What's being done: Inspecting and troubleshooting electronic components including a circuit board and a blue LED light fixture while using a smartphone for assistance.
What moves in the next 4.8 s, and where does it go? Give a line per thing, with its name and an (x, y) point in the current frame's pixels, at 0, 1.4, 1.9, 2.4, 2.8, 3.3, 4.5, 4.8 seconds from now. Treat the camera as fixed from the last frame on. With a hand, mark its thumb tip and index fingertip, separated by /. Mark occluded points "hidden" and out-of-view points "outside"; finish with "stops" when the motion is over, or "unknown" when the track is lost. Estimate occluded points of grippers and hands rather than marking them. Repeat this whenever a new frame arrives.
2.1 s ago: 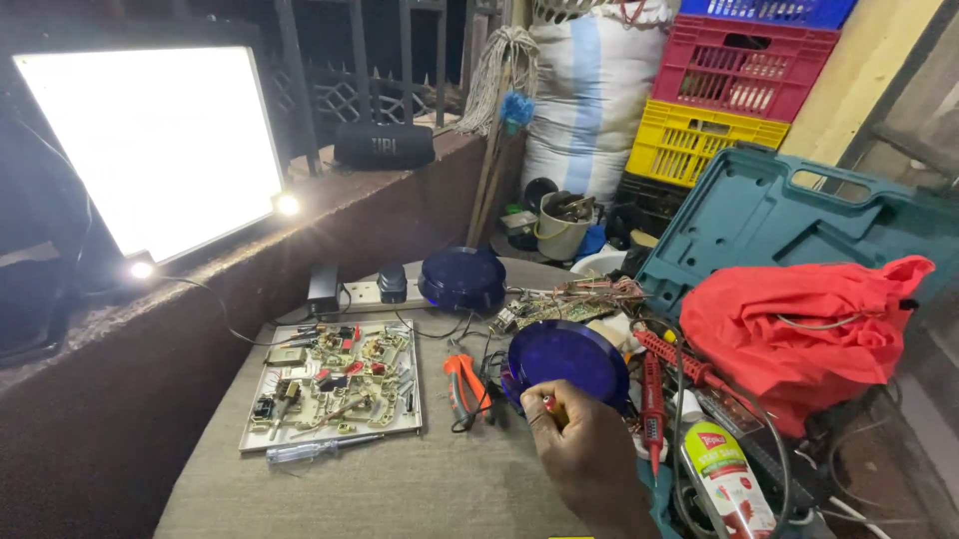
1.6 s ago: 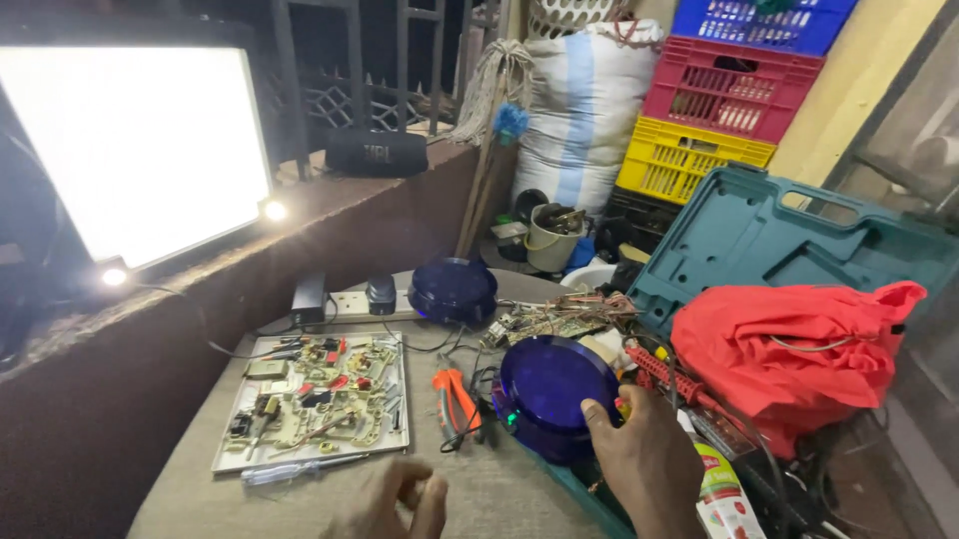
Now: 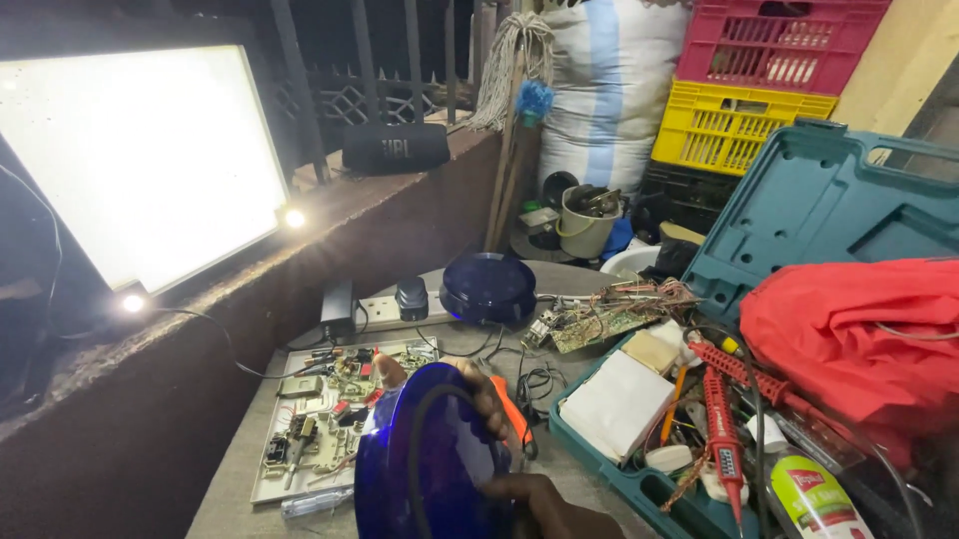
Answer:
round blue LED light fixture: (435, 457) (550, 438) (544, 432) (545, 425) (524, 433) (523, 434) (524, 436) (511, 436)
left hand: (423, 422)/(481, 453) (447, 344)/(491, 373) (444, 341)/(486, 365) (428, 348)/(445, 392) (417, 351)/(422, 405) stops

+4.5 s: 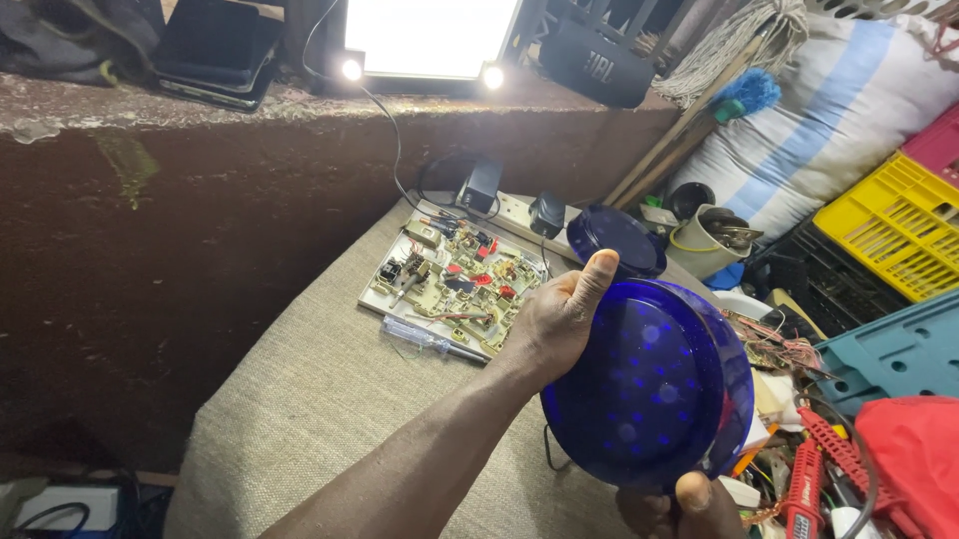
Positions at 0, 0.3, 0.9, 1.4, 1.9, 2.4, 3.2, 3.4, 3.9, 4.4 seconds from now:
round blue LED light fixture: (646, 385) (642, 377) (636, 372) (646, 365) (683, 372) (677, 375) stops
left hand: (608, 254)/(567, 308) (601, 250)/(565, 305) (594, 248)/(560, 305) (597, 246)/(561, 307) (623, 274)/(638, 313) (622, 279)/(621, 313) (618, 283)/(609, 317) (619, 288)/(609, 322) (614, 279)/(631, 307) (615, 278)/(633, 308)
right hand: (688, 480)/(635, 477) (686, 470)/(660, 501) (680, 457)/(649, 498) (712, 441)/(669, 425) (807, 411)/(719, 386) (794, 409)/(706, 379) (782, 410)/(690, 394) (781, 407)/(693, 391) (778, 406)/(676, 384) (791, 407)/(693, 370)

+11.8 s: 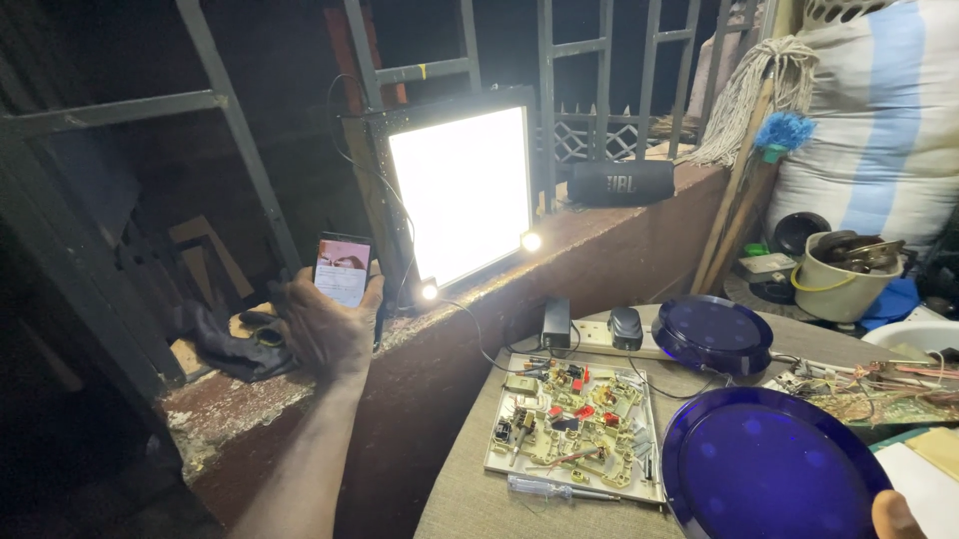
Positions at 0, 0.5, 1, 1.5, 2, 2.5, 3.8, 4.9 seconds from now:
round blue LED light fixture: hidden hidden (775, 473) (760, 496) (913, 532) (886, 502) outside outside
black smartphone: (342, 274) (341, 274) (340, 275) (324, 275) (507, 380) (651, 447) (632, 470) (656, 485)
left hand: (376, 279)/(312, 269) (378, 281)/(313, 270) (375, 282)/(310, 270) (359, 275)/(290, 278) (509, 370)/(428, 349) (690, 437)/(658, 415) (573, 399)/(677, 448) (583, 407)/(712, 458)

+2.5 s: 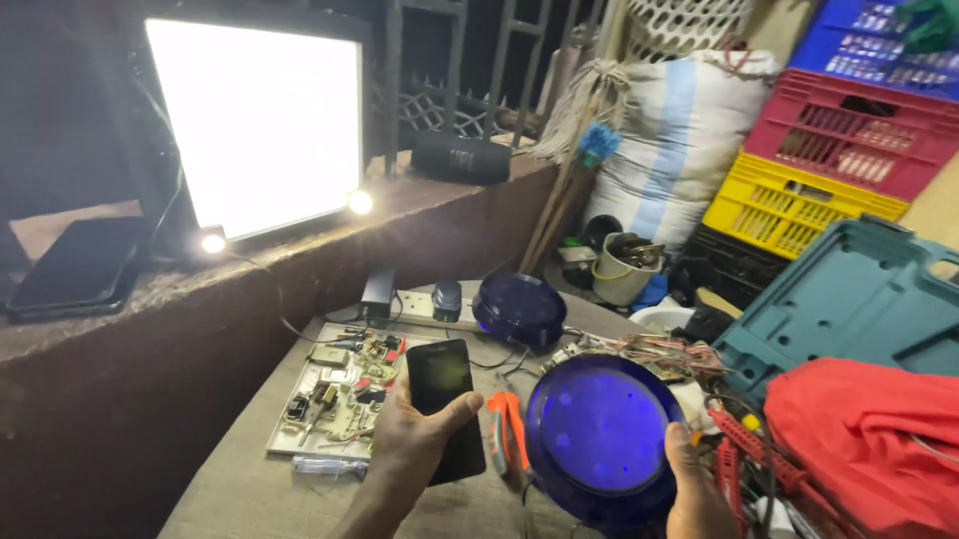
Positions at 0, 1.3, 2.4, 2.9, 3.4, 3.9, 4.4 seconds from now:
round blue LED light fixture: (604, 439) outside stops
black smartphone: (445, 409) (421, 431) (440, 443) (442, 443) (445, 449) (469, 468) (460, 458)
left hand: (480, 396)/(457, 378) (368, 363)/(465, 407) (378, 371)/(493, 414) (382, 369)/(495, 415) (389, 377)/(498, 424) (422, 388)/(522, 451) (405, 380)/(516, 436)
right hand: (678, 424)/(686, 440) (572, 463)/(594, 461) (573, 456)/(549, 467) outside/(486, 523) outside/(463, 534) outside/(455, 517) outside

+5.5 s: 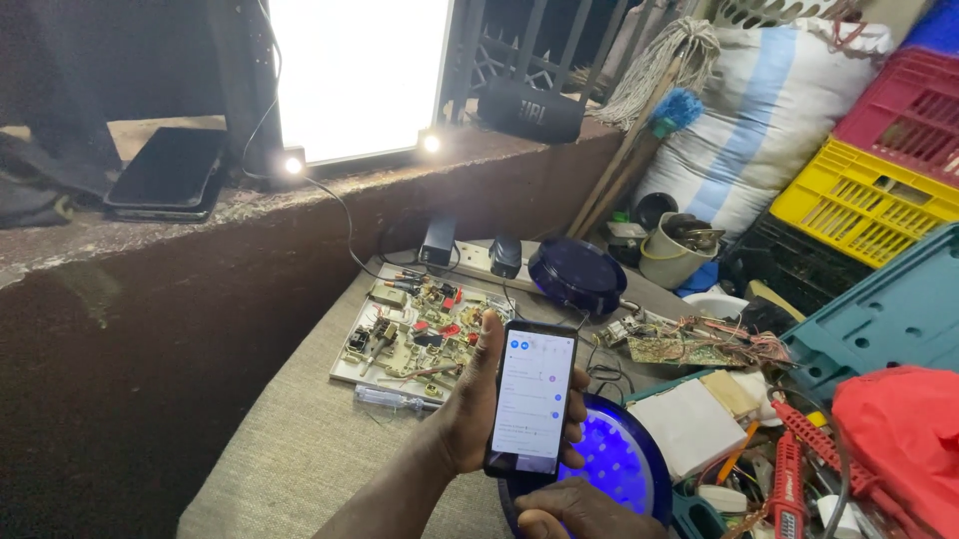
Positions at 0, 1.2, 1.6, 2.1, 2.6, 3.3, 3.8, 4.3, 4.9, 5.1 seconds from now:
black smartphone: (530, 400) (534, 402) (542, 410) stops
left hand: (484, 317)/(588, 385) (490, 318)/(590, 388) (504, 326)/(597, 396) (510, 328)/(601, 405) (505, 326)/(598, 400) stops
right hand: (521, 509)/(557, 538) (533, 505)/(525, 484) (540, 502)/(530, 473) (526, 507)/(516, 467) stops

